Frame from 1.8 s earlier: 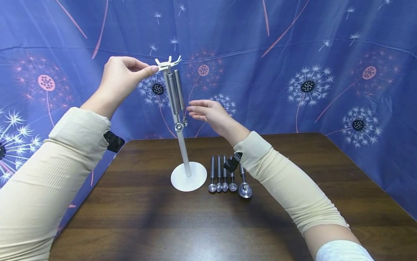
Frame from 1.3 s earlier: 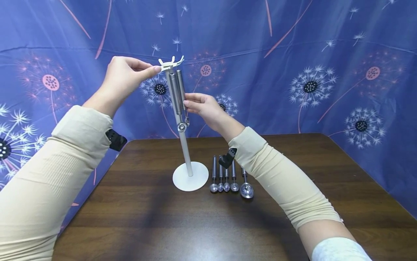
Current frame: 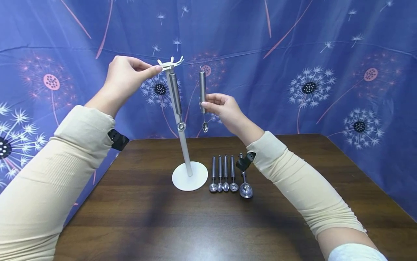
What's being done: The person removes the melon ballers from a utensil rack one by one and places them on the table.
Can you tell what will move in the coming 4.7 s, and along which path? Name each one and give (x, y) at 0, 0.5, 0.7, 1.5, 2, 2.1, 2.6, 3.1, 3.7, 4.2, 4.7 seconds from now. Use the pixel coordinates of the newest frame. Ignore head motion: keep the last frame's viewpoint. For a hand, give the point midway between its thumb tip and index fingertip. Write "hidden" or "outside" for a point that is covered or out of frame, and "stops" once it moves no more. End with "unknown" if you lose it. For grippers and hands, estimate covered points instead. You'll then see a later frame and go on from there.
small oval steel melon baller: (203, 99) (223, 119) (229, 125) (243, 141) (249, 151) (250, 154) (252, 166) (253, 171) (250, 171) stops
right hand: (206, 100) (226, 118) (233, 124) (246, 140) (254, 150) (254, 153) (256, 165) (257, 171) stops

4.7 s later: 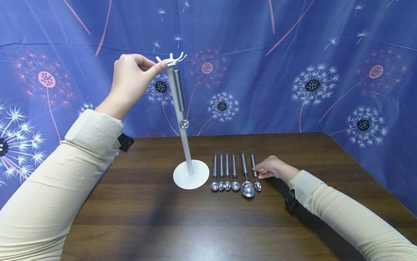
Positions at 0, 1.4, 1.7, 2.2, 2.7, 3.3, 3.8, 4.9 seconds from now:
right hand: (259, 171) (255, 146) (246, 138) (228, 120) (214, 118) (203, 112) (189, 102) (188, 94)

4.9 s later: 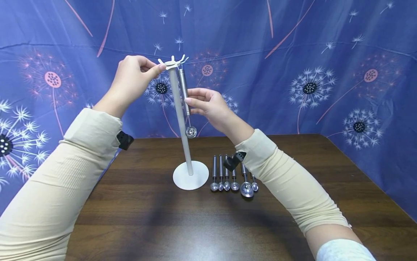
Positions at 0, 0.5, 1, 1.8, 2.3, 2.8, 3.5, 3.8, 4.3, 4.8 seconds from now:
round steel melon baller: (186, 100) (191, 101) (203, 109) (234, 133) (247, 144) (255, 148) (262, 159) (262, 166) (262, 171) (261, 172)
right hand: (188, 95) (194, 97) (207, 105) (237, 130) (251, 140) (259, 143) (266, 154) (266, 161) (265, 168) (265, 168)

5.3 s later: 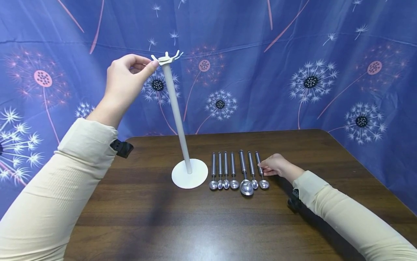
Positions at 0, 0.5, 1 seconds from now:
right hand: (263, 167) (265, 165) (270, 161)

